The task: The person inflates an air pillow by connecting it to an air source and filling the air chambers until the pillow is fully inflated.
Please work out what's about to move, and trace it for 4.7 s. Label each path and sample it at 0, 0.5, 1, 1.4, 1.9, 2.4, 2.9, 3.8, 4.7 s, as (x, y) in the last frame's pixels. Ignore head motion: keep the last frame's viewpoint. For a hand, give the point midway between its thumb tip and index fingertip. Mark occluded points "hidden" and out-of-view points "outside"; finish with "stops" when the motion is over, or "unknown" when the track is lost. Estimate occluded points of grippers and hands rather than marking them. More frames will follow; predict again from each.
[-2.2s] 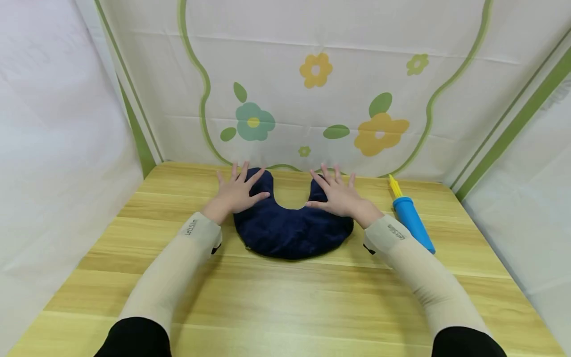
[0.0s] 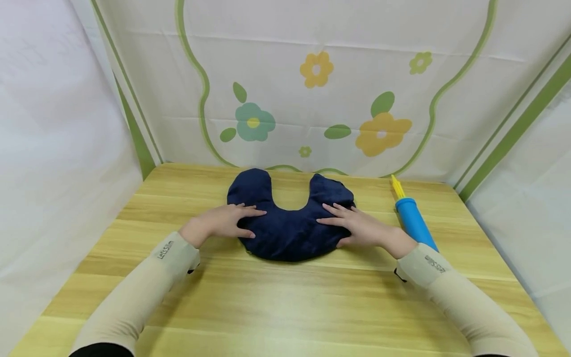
left hand: (258, 227) (257, 231) (258, 237) (261, 242) (269, 242) (270, 246) (270, 250) (275, 248) (276, 257)
right hand: (329, 235) (329, 227) (329, 221) (327, 226) (321, 225) (316, 219) (311, 216) (310, 213) (302, 255)

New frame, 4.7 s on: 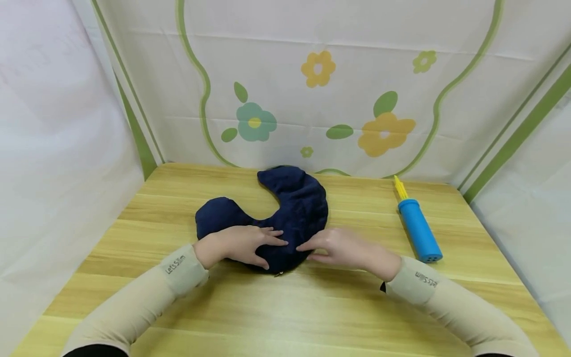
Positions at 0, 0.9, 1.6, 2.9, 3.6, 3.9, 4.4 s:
right hand: (302, 257) (277, 281) (273, 276) (275, 275) (286, 270) (290, 273) (290, 273)

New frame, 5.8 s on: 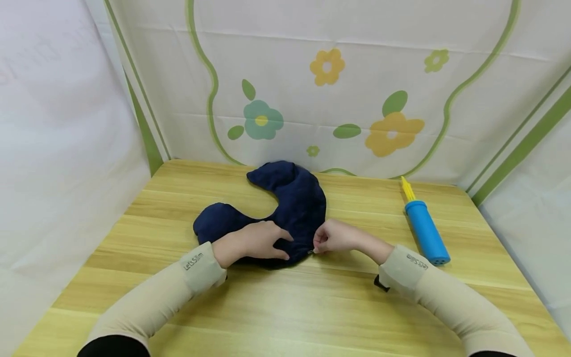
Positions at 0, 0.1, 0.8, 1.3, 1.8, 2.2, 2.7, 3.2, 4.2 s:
right hand: (318, 253) (318, 254) (318, 250) (324, 242) (330, 231) (328, 231) (329, 228) (332, 216) (332, 198)

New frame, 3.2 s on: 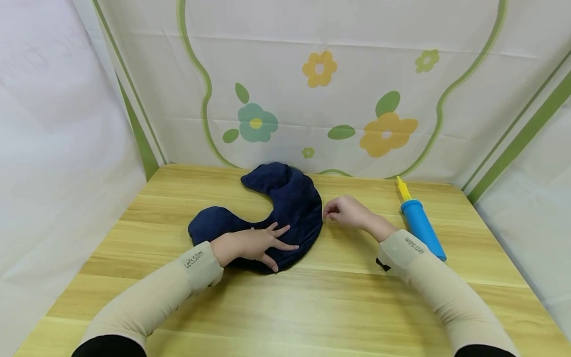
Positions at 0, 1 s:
right hand: (327, 217) (327, 199)

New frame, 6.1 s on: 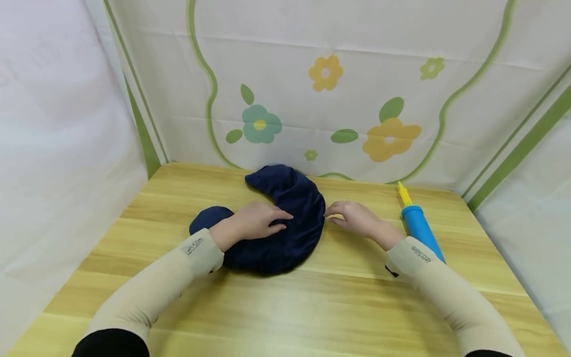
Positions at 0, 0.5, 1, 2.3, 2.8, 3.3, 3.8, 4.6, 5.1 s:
left hand: (289, 225) (290, 238) (301, 231) (283, 219) (282, 225) (277, 226) (290, 221) (298, 217) (295, 222)
right hand: (328, 220) (325, 233) (315, 226) (309, 237) (306, 224) (300, 227) (299, 219) stops

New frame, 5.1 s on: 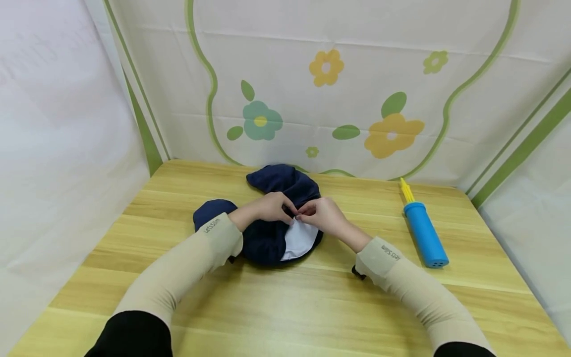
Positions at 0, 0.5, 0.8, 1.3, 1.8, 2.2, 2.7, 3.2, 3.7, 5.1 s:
right hand: (298, 217) (297, 218) (298, 218) (298, 217) (300, 215) (302, 212) (304, 212) (308, 212) (331, 201) (425, 212)

